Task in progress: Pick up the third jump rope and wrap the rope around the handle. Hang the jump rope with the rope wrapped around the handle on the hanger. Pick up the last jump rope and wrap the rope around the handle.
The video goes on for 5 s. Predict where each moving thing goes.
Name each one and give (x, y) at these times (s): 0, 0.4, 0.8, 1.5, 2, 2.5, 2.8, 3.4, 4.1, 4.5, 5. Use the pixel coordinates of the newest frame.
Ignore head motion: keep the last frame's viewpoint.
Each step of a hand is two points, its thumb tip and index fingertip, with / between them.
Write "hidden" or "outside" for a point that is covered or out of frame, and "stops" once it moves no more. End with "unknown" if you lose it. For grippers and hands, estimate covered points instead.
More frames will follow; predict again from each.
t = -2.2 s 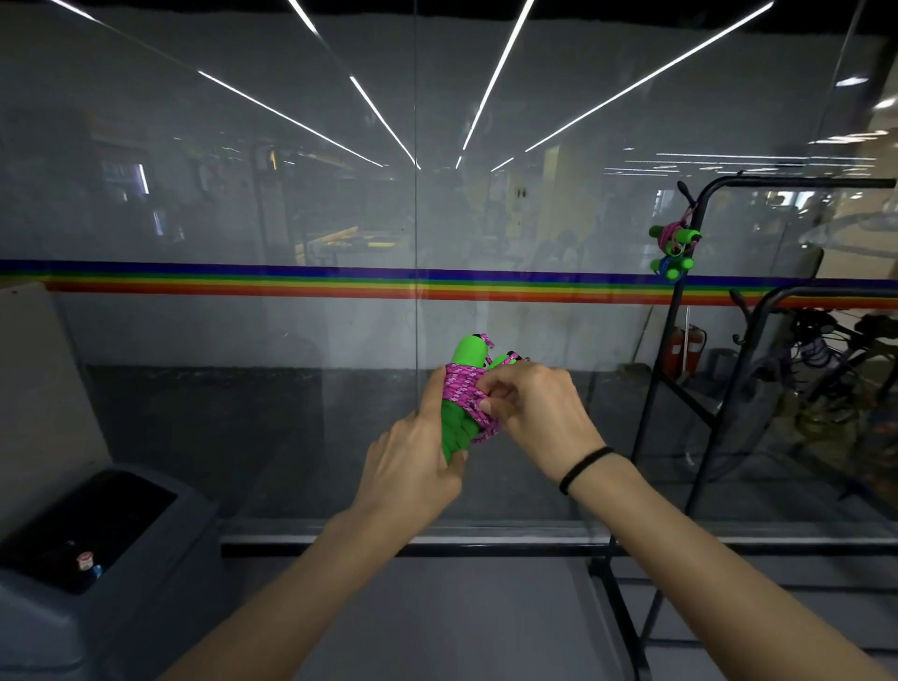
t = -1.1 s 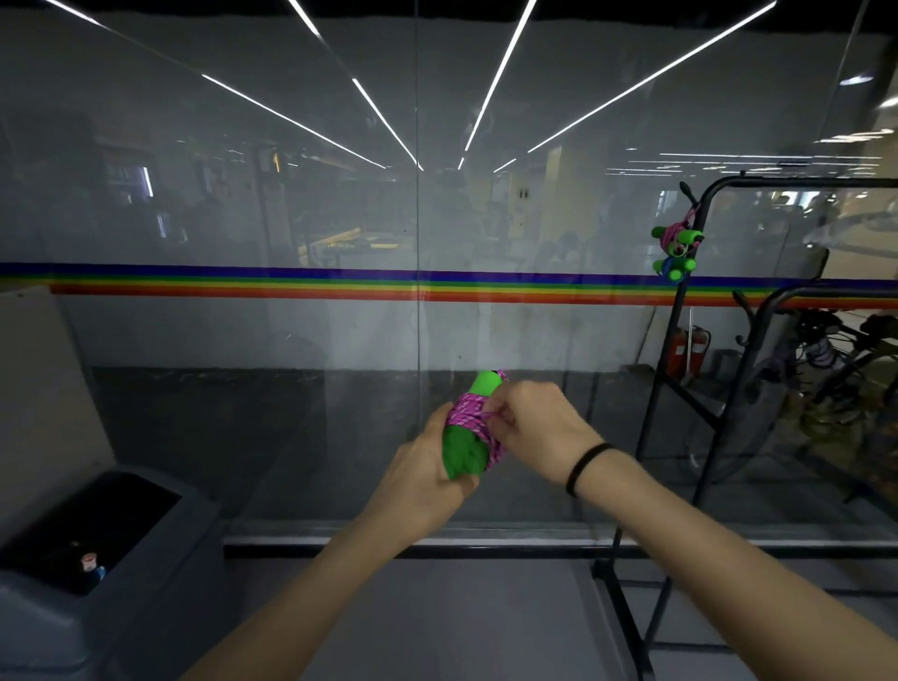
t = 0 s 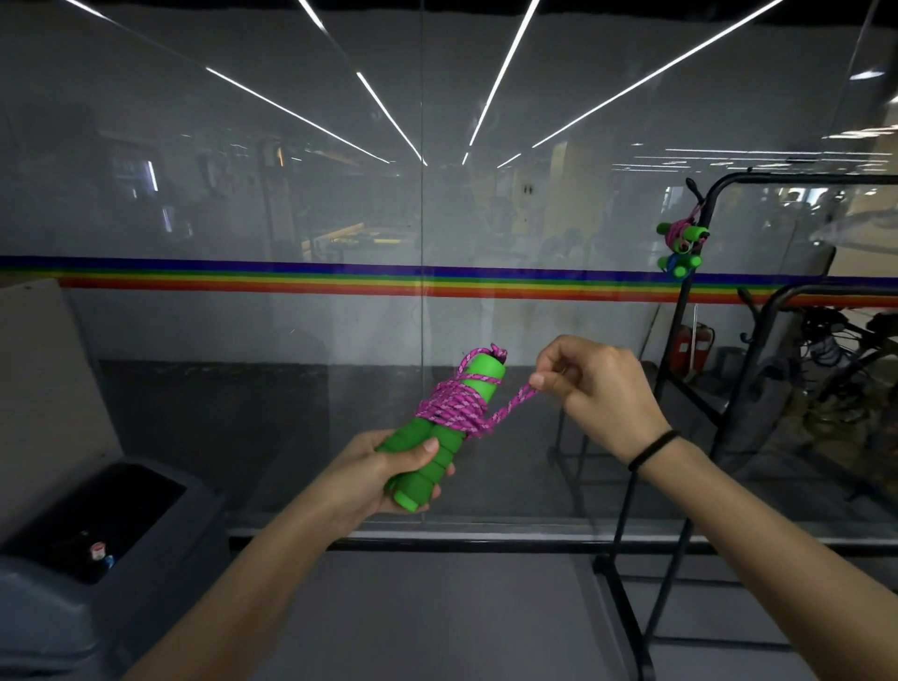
pink jump rope with green handles: (449, 421) (460, 426) (489, 508) (556, 554) (603, 555) (708, 482) (731, 430) (714, 382) (716, 387) (704, 389) (704, 389)
left hand: (442, 449)/(449, 452) (449, 452)/(460, 452) (495, 498)/(491, 470) (547, 560)/(575, 503) (620, 462)/(630, 462) (734, 403)/(743, 398) (758, 366)/(761, 361) (735, 332)/(737, 326) (737, 345)/(738, 341) (674, 392)/(691, 391) (513, 521)/(523, 520)
right hand: (526, 373)/(540, 377) (498, 377)/(505, 378) (461, 400)/(469, 403) (543, 423)/(554, 429) (615, 432)/(629, 434) (734, 391)/(746, 389) (758, 365)/(769, 359) (749, 332)/(750, 332) (749, 344)/(752, 346) (727, 394)/(730, 397) (548, 517)/(537, 511)

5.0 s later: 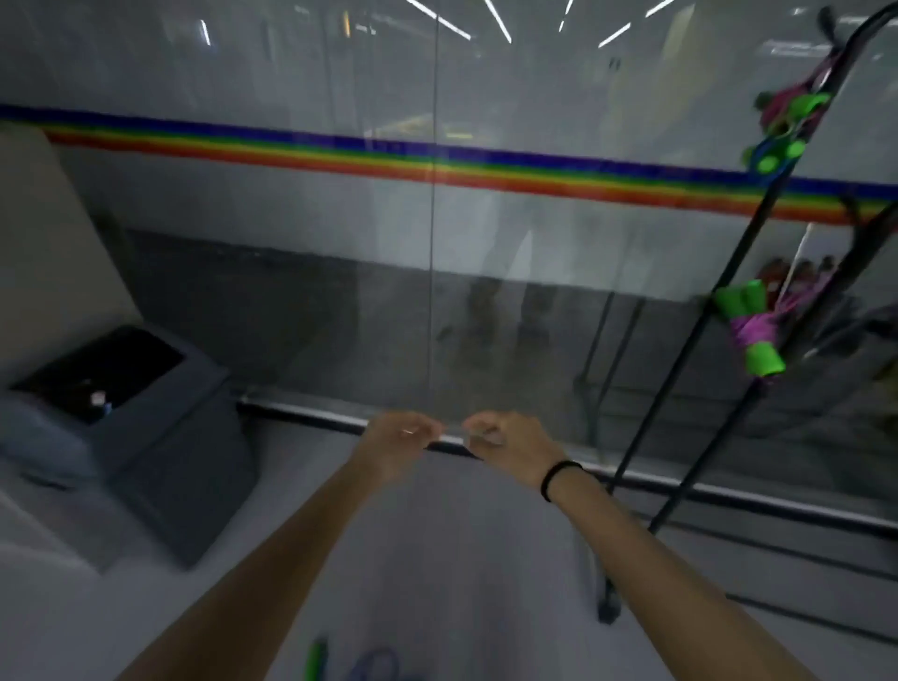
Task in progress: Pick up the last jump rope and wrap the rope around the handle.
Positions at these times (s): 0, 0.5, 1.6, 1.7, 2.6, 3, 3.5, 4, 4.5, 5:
blue jump rope with green handles: (351, 664) (351, 664) outside outside (335, 612) (299, 481) (144, 310) (193, 350) (372, 327) (471, 311)
left hand: (429, 441)/(439, 441) (298, 598)/(313, 593) outside outside (320, 651)/(318, 598) (298, 533)/(289, 465) (133, 317)/(69, 82) (213, 356)/(255, 241) (366, 376)/(368, 312) (443, 354)/(461, 298)
right hand: (468, 443)/(463, 434) (337, 624)/(336, 618) outside outside (331, 621)/(338, 604) (271, 489)/(279, 475) (139, 323)/(172, 310) (129, 367)/(156, 368) (407, 317)/(398, 336) (529, 291)/(510, 315)

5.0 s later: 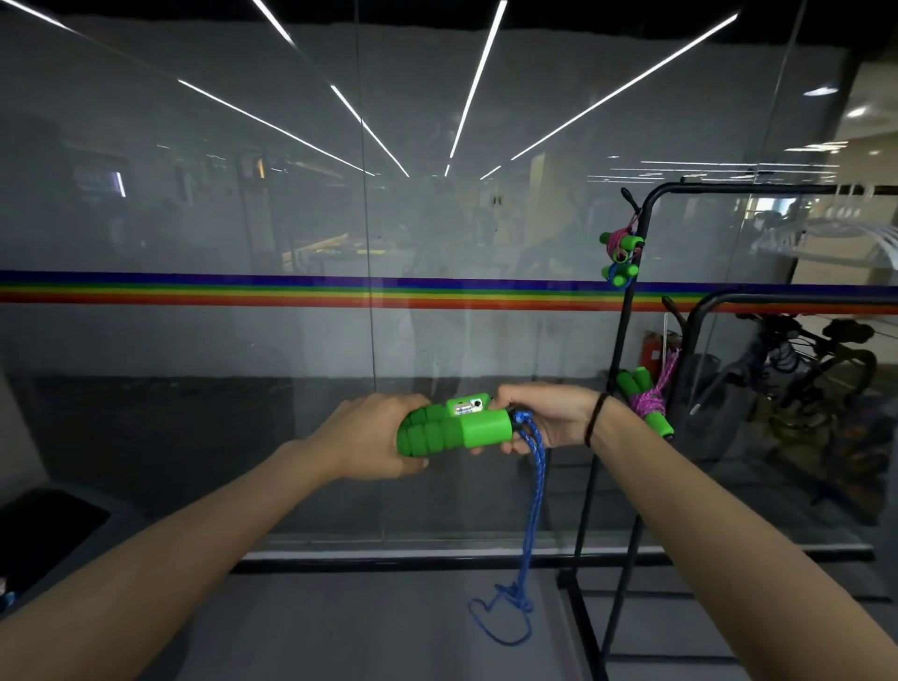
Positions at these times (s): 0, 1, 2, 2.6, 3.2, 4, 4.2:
blue jump rope with green handles: (446, 428) (426, 445) (401, 372) (401, 437) (431, 432) (412, 450) (413, 475)
left hand: (431, 464)/(436, 420) (400, 453)/(419, 432) (389, 412)/(402, 362) (380, 445)/(412, 392) (423, 470)/(425, 444) (379, 449)/(400, 421) (385, 472)/(405, 460)
right hand: (484, 408)/(474, 427) (406, 409)/(427, 422) (436, 430)/(447, 475) (406, 442)/(423, 459) (449, 425)/(447, 434) (410, 439)/(420, 431) (407, 445)/(426, 441)

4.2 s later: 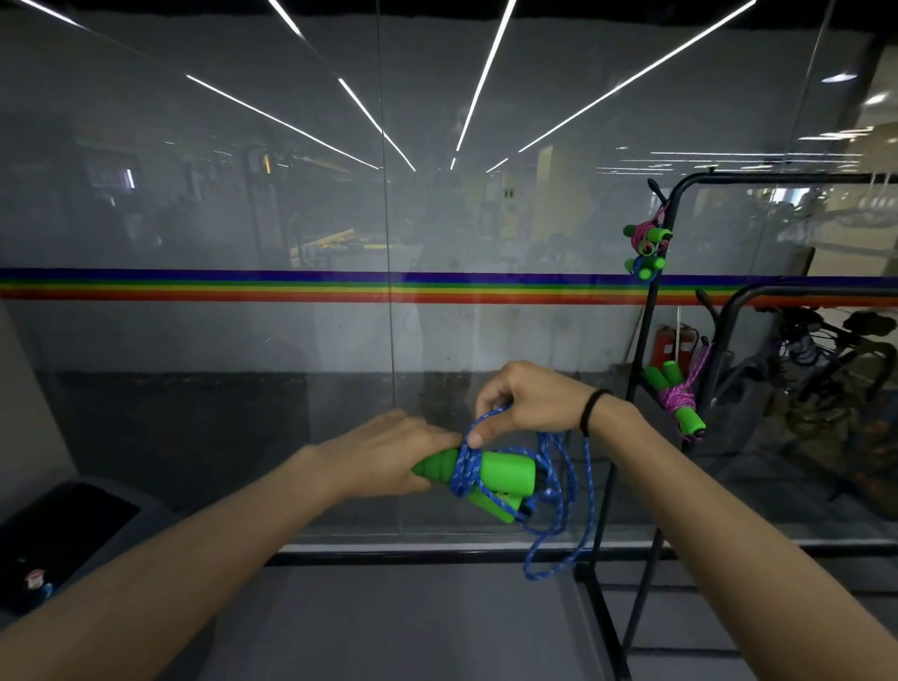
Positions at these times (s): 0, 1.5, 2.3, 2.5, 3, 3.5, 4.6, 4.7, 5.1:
blue jump rope with green handles: (467, 472) (479, 414) (426, 377) (442, 406) (418, 356) (417, 351) (396, 352) (380, 350) (392, 363)
left hand: (437, 469)/(456, 456) (476, 449)/(491, 419) (437, 404)/(417, 385) (427, 428)/(426, 385) (422, 385)/(405, 352) (422, 379)/(402, 345) (394, 378)/(374, 340) (381, 374)/(362, 338) (387, 386)/(372, 353)
right hand: (462, 442)/(479, 438) (512, 394)/(493, 392) (463, 459)/(480, 475) (471, 465)/(502, 468) (475, 453)/(474, 447) (479, 457)/(480, 457) (502, 463)/(494, 487) (499, 472)/(489, 491) (502, 481)/(511, 501)

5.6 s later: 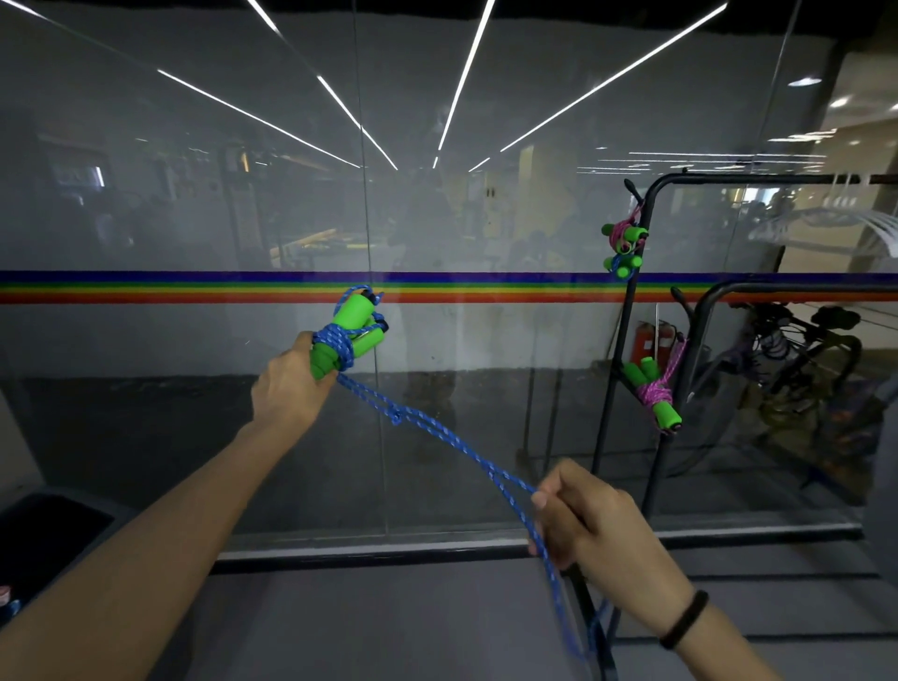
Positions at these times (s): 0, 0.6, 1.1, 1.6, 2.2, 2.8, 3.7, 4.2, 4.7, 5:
blue jump rope with green handles: (337, 344) (394, 319) (412, 295) (370, 290) (384, 301) (411, 361) (472, 399) (418, 409) (454, 471) (432, 399)
left hand: (334, 369)/(314, 336) (395, 349)/(379, 315) (418, 327)/(406, 304) (382, 325)/(361, 297) (393, 333)/(385, 300) (400, 394)/(393, 355) (458, 445)/(454, 414) (392, 431)/(395, 403) (428, 486)/(424, 469) (435, 444)/(431, 407)
right hand: (536, 492)/(546, 515) (506, 503)/(513, 496) (391, 420)/(431, 404) (429, 416)/(403, 441) (468, 448)/(449, 452) (414, 423)/(409, 445) (494, 409)/(493, 416) (429, 441)/(444, 442) (454, 418)/(455, 426) (444, 420)/(453, 442)

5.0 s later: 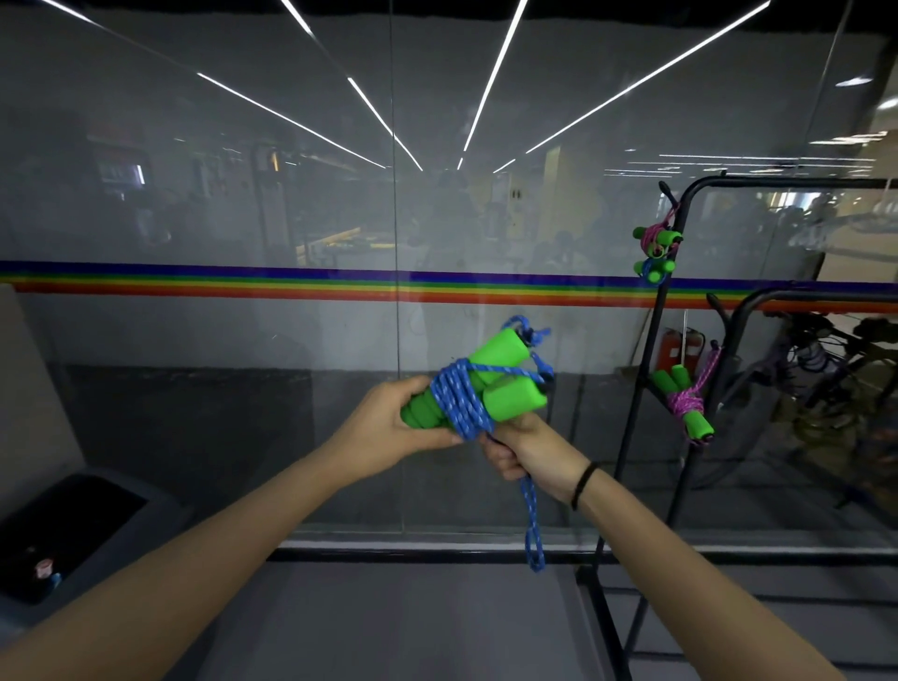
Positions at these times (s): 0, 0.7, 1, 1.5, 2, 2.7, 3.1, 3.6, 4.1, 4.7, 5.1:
blue jump rope with green handles: (464, 397) (456, 440) (483, 468) (483, 406) (478, 375) (450, 388) (456, 387) (460, 376) (467, 371) (456, 403) (451, 414)
left hand: (467, 443)/(463, 406) (435, 447)/(443, 425) (461, 500)/(467, 470) (503, 441)/(495, 424) (486, 386)/(491, 394) (479, 423)/(472, 417) (484, 421)/(478, 406) (498, 407)/(498, 389) (487, 417)/(496, 393) (467, 453)/(472, 411) (461, 461)/(470, 427)
right hand: (475, 420)/(484, 442) (465, 433)/(472, 433) (482, 422)/(475, 426) (502, 400)/(500, 411) (516, 375)/(516, 395) (514, 384)/(502, 387) (516, 383)/(498, 382) (481, 396)/(490, 372) (509, 381)/(512, 356) (471, 422)/(475, 403) (475, 437)/(475, 424)

